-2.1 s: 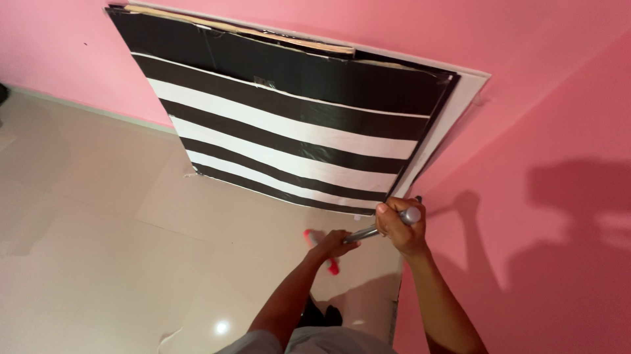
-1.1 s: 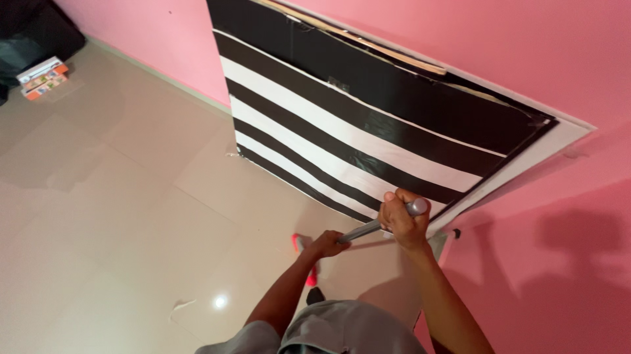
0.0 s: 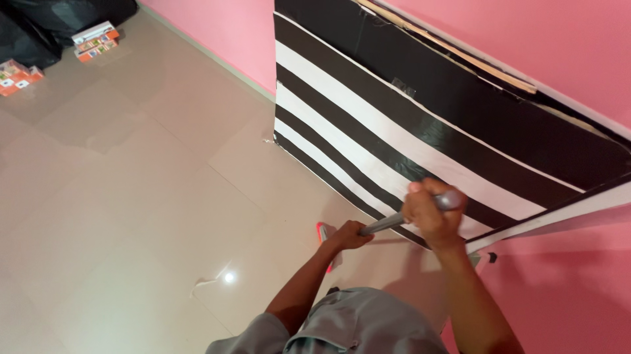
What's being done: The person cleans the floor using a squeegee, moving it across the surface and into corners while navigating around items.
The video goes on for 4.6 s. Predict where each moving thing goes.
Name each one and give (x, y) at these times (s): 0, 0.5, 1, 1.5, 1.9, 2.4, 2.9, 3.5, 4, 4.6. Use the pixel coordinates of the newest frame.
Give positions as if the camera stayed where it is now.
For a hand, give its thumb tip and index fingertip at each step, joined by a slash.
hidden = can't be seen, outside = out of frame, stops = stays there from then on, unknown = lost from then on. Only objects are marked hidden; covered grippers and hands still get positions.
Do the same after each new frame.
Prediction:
grey-handled squeegee with red head: (371, 228) (375, 231) (359, 218) (368, 200) (331, 193) (346, 177) (306, 192) (343, 151) (281, 178) (301, 146)
left hand: (379, 235)/(373, 234) (389, 240)/(381, 236) (370, 220)/(364, 221) (377, 204)/(371, 207) (337, 191)/(333, 193) (362, 182)/(351, 191) (315, 186)/(308, 189) (356, 153)/(350, 161) (294, 173)/(289, 173) (325, 149)/(319, 160)
right hand: (412, 185)/(424, 214) (402, 192)/(416, 218) (419, 174)/(434, 196) (398, 167)/(419, 179) (376, 144)/(395, 160) (345, 124)/(373, 135) (326, 157)/(345, 166) (343, 104)/(371, 114) (293, 142)/(316, 148) (268, 106)/(295, 108)

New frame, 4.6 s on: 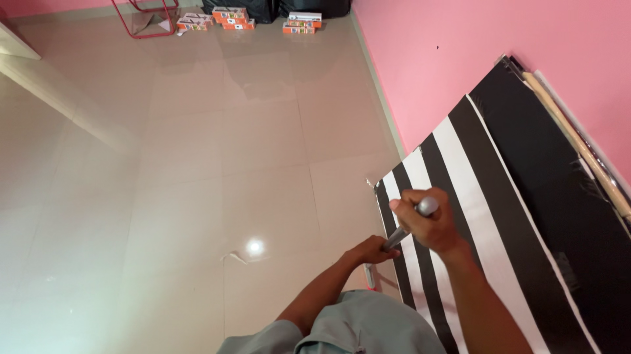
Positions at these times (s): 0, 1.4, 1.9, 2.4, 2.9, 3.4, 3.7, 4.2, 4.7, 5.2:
grey-handled squeegee with red head: (390, 242) (339, 215) (374, 195) (368, 188) (391, 168) (375, 171) (327, 178) (358, 186) (304, 159) (331, 127)
left hand: (405, 254)/(391, 257) (344, 221)/(339, 220) (379, 205)/(369, 206) (370, 196)/(363, 198) (394, 179)/(384, 180) (380, 182)/(372, 183) (334, 184)/(327, 183) (374, 204)/(368, 204) (317, 164)/(312, 162) (350, 137)/(340, 147)
right hand: (396, 203)/(418, 223) (371, 198)/(388, 213) (420, 149)/(438, 170) (414, 151)/(427, 170) (458, 121)/(462, 134) (429, 132)/(435, 148) (374, 156)/(384, 172) (371, 143)/(385, 163) (331, 128)/(343, 143) (319, 41)/(331, 65)

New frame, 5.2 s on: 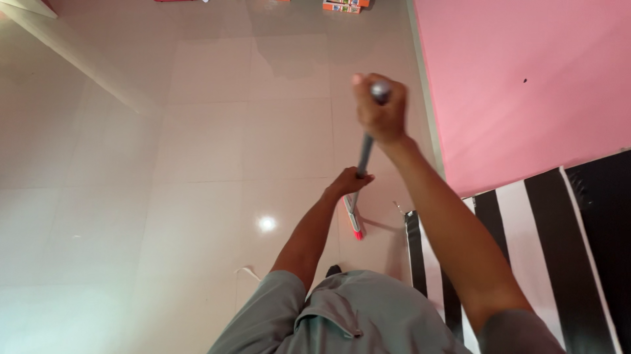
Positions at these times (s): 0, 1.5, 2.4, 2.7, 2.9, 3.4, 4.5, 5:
grey-handled squeegee with red head: (362, 169) (388, 152) (380, 157) (347, 145) (354, 135) (378, 128) (384, 123) (363, 121)
left hand: (385, 173)/(371, 181) (398, 162)/(383, 169) (393, 168)/(380, 172) (360, 153)/(348, 159) (362, 147)/(350, 152) (396, 138)/(389, 137) (395, 135)/(380, 144) (369, 134)/(353, 141)
right hand: (357, 78)/(369, 107) (401, 87)/(417, 111) (382, 98)/(399, 120) (376, 69)/(384, 93) (390, 46)/(395, 72) (360, 55)/(377, 77) (386, 47)/(401, 71) (403, 36)/(407, 64)

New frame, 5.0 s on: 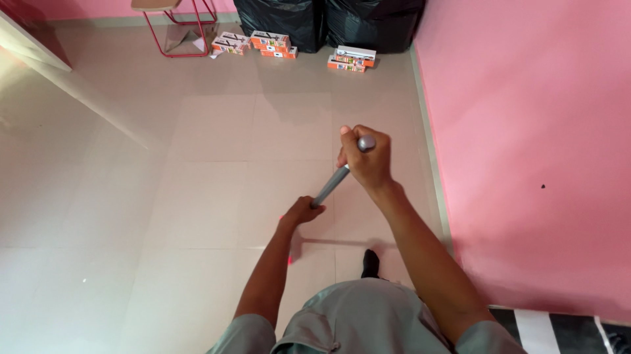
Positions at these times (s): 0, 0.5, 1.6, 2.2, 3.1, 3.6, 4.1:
grey-handled squeegee with red head: (319, 199) (322, 202) (306, 210) (323, 198) (308, 204) (348, 200) (307, 198)
left hand: (336, 205)/(320, 210) (346, 208)/(331, 214) (327, 216)/(312, 222) (335, 203)/(329, 204) (323, 210)/(309, 218) (369, 210)/(357, 212) (318, 202)/(311, 206)
right hand: (343, 126)/(350, 152) (305, 145)/(326, 171) (304, 148)/(320, 173) (331, 154)/(349, 179) (334, 136)/(336, 158) (337, 143)/(355, 163) (342, 142)/(349, 165)

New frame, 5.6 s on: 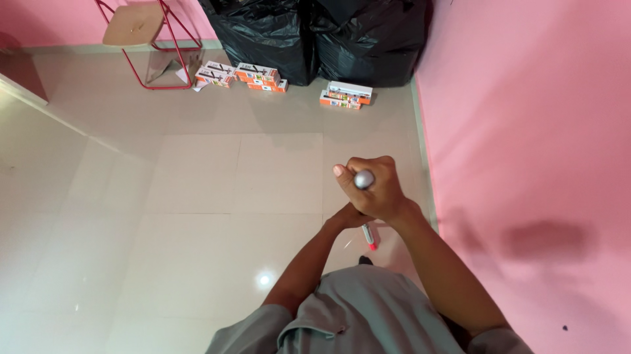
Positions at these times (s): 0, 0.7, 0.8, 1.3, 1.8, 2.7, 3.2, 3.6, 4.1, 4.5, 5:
grey-handled squeegee with red head: (363, 218) (348, 193) (362, 187) (359, 174) (361, 157) (393, 131) (426, 134) (398, 131) (428, 139) (434, 142) (417, 134)
left hand: (390, 211)/(388, 200) (365, 204)/(350, 208) (380, 203)/(360, 206) (374, 188)/(361, 193) (377, 171)/(361, 177) (395, 146)/(394, 144) (443, 155)/(436, 156) (414, 144)/(408, 146) (451, 156)/(440, 159) (452, 157)/(443, 158) (434, 146)/(428, 149)
right hand: (335, 167)/(359, 187) (369, 127)/(382, 158) (369, 122)/(386, 152) (374, 106)/(387, 131) (389, 77)/(402, 109) (463, 46)/(466, 70) (419, 78)/(436, 92) (454, 56)/(462, 81) (425, 88)/(438, 100) (448, 94)/(456, 111) (486, 59)/(496, 83)

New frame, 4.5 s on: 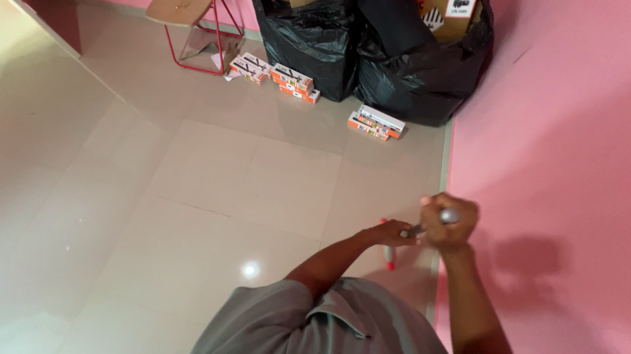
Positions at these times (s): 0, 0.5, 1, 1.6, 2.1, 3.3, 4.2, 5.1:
grey-handled squeegee with red head: (409, 232) (391, 224) (322, 213) (300, 206) (295, 211) (333, 201) (343, 198) (332, 201)
left hand: (427, 246)/(420, 241) (411, 232)/(405, 229) (344, 223)/(332, 225) (325, 220)/(311, 222) (314, 219)/(303, 223) (353, 215)/(342, 215) (362, 213)/(348, 212) (347, 213)/(336, 215)
right hand: (429, 200)/(434, 221) (475, 187)/(478, 220) (346, 160)/(354, 187) (285, 160)/(302, 185) (307, 161)/(317, 188) (318, 156)/(335, 179) (328, 152)/(345, 172) (325, 159)/(343, 178)

